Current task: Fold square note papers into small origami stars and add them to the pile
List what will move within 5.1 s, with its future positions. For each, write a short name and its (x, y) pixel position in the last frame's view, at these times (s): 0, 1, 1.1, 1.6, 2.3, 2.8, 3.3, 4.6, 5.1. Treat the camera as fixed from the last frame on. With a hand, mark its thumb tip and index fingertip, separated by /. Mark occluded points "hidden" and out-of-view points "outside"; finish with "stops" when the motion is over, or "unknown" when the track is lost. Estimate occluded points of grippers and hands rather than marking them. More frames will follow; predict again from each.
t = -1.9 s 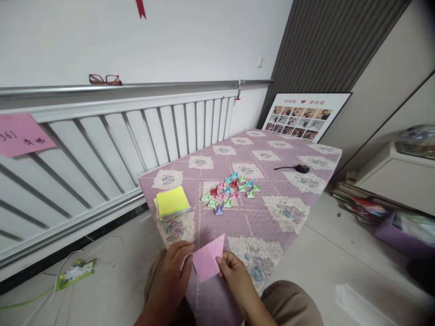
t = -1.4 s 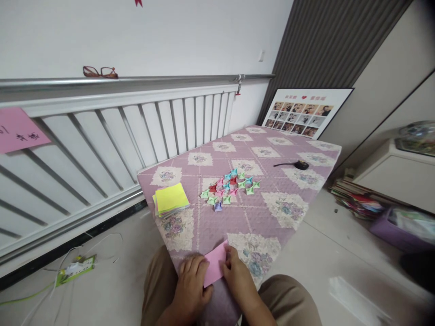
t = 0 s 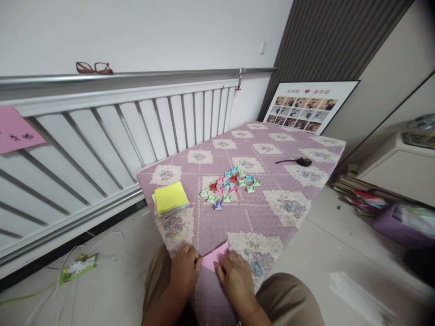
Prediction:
pink origami paper: (215, 258) (218, 257) (218, 258) (216, 258) (223, 258) (218, 268) (214, 273) (212, 267) (219, 276)
left hand: (198, 257)/(197, 262) (213, 279)/(221, 268) (213, 279)/(221, 268) (208, 281)/(219, 270) (200, 274)/(200, 257) (216, 273)/(218, 273) (212, 276)/(214, 274) (216, 272)/(215, 261) (216, 277)/(217, 263)
right hand: (219, 263)/(222, 268) (227, 265)/(227, 259) (227, 259)/(228, 251) (223, 264)/(219, 258) (222, 269)/(221, 278) (217, 278)/(214, 283) (237, 270)/(235, 271) (222, 273)/(220, 278) (224, 272)/(219, 268)

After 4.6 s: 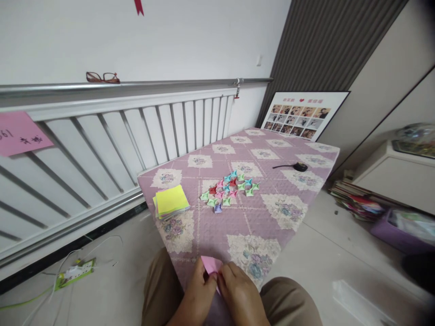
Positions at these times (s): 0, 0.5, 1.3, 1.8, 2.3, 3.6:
pink origami paper: (212, 267) (218, 276) (215, 279) (215, 280) (215, 283) (210, 277)
left hand: (216, 273)/(215, 262) (215, 277)/(217, 264) (202, 274)/(210, 268) (209, 272)/(215, 262) (209, 283)/(216, 272) outside/(213, 295)
right hand: (221, 273)/(220, 278) (223, 272)/(218, 268) (230, 280)/(220, 272) (227, 279)/(218, 271) (225, 285)/(217, 271) (210, 289)/(209, 255)

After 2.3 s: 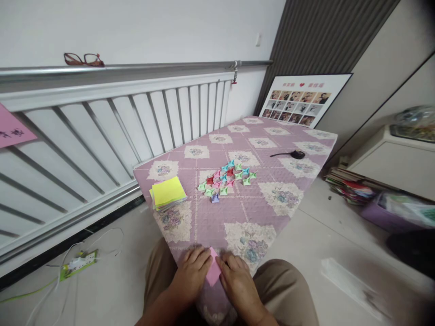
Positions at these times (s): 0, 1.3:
left hand: (207, 269)/(214, 258) (208, 308)/(211, 279)
right hand: (223, 270)/(215, 257) (208, 274)/(207, 243)

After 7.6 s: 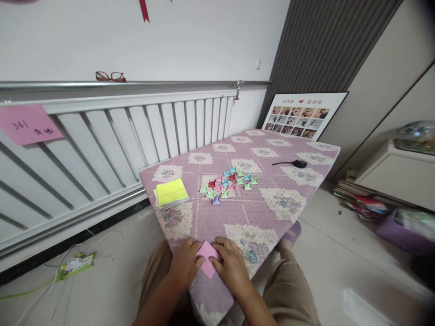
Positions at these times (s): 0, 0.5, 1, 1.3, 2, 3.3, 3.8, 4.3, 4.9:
left hand: (201, 257)/(203, 249) (199, 258)/(203, 252) (197, 254)/(201, 258) (198, 258)/(203, 259) (200, 275)/(209, 264) (199, 275)/(207, 265) (200, 276)/(209, 265) (199, 282)/(210, 271) (198, 259)/(199, 250)
right hand: (214, 258)/(210, 247) (214, 257)/(210, 244) (217, 256)/(214, 257) (220, 259)/(214, 259) (219, 268)/(210, 260) (214, 260)/(214, 261) (216, 267)/(210, 263) (214, 256)/(214, 247) (214, 259)/(215, 249)

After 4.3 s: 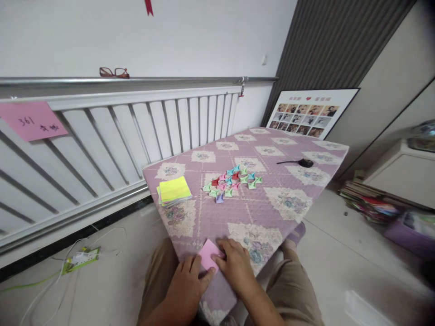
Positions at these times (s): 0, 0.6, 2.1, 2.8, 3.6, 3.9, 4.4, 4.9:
left hand: (202, 280)/(214, 269) (201, 257)/(202, 248) (204, 256)/(208, 254) (210, 257)/(210, 258) (203, 261)/(202, 267) (204, 257)/(201, 264) (204, 258)/(200, 261) (200, 259)/(198, 263)
right hand: (217, 254)/(217, 245) (217, 258)/(218, 247) (216, 256)/(216, 255) (214, 259)/(215, 261) (221, 260)/(225, 268) (221, 258)/(226, 266) (225, 262)/(221, 256) (210, 276)/(207, 259)

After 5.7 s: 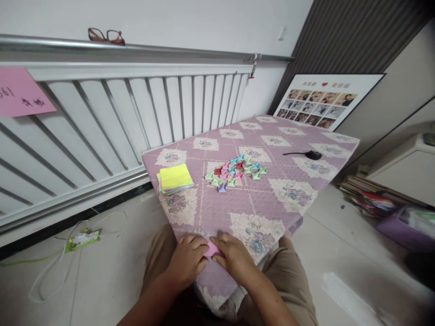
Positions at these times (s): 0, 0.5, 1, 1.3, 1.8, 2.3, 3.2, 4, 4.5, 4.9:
pink origami paper: (211, 249) (212, 247) (212, 243) (211, 240) (217, 242) (220, 240) (220, 244) (216, 251) stops
left hand: (207, 257)/(211, 250) (206, 252)/(211, 251) (206, 247)/(211, 249) (207, 244)/(207, 229) (212, 247)/(214, 234) (215, 240)/(216, 229) (212, 242)/(217, 238) (206, 250)/(214, 247) (210, 253)/(216, 249) (209, 259)/(217, 251)
right hand: (217, 254)/(209, 239) (217, 254)/(210, 239) (219, 247)/(215, 247) (220, 241)/(217, 246) (223, 244)/(220, 247) (224, 242)/(222, 247) (224, 243)/(223, 250) (225, 250)/(218, 247) (224, 256)/(217, 245) (221, 265)/(218, 247)

